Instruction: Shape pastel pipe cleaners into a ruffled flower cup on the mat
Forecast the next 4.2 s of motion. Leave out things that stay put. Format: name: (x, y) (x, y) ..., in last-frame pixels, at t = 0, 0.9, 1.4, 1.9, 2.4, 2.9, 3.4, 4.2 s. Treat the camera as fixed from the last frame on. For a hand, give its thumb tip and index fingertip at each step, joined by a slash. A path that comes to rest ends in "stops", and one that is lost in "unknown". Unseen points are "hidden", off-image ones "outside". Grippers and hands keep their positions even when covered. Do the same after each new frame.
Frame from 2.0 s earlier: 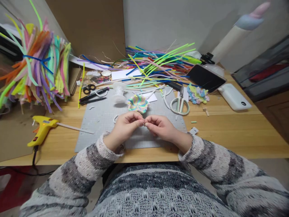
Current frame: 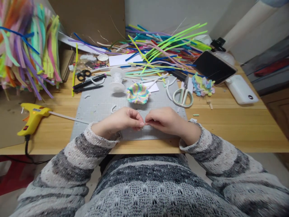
short pale pipe cleaner piece: (145, 124) (144, 122) (145, 122) (147, 110) (147, 109) (147, 108) (146, 110) (145, 113)
left hand: (145, 126)/(143, 126) (147, 124)/(143, 123) (148, 122)/(143, 116) (145, 113)/(143, 111) (144, 112)/(143, 112) (145, 112)/(145, 112) (142, 111)/(142, 112) (141, 114)/(143, 115)
right hand: (146, 123)/(146, 125) (147, 122)/(142, 122) (147, 122)/(144, 123) (150, 111)/(149, 112) (150, 110)/(150, 112) (150, 110)/(149, 112) (149, 111)/(148, 114) (148, 115)/(146, 117)

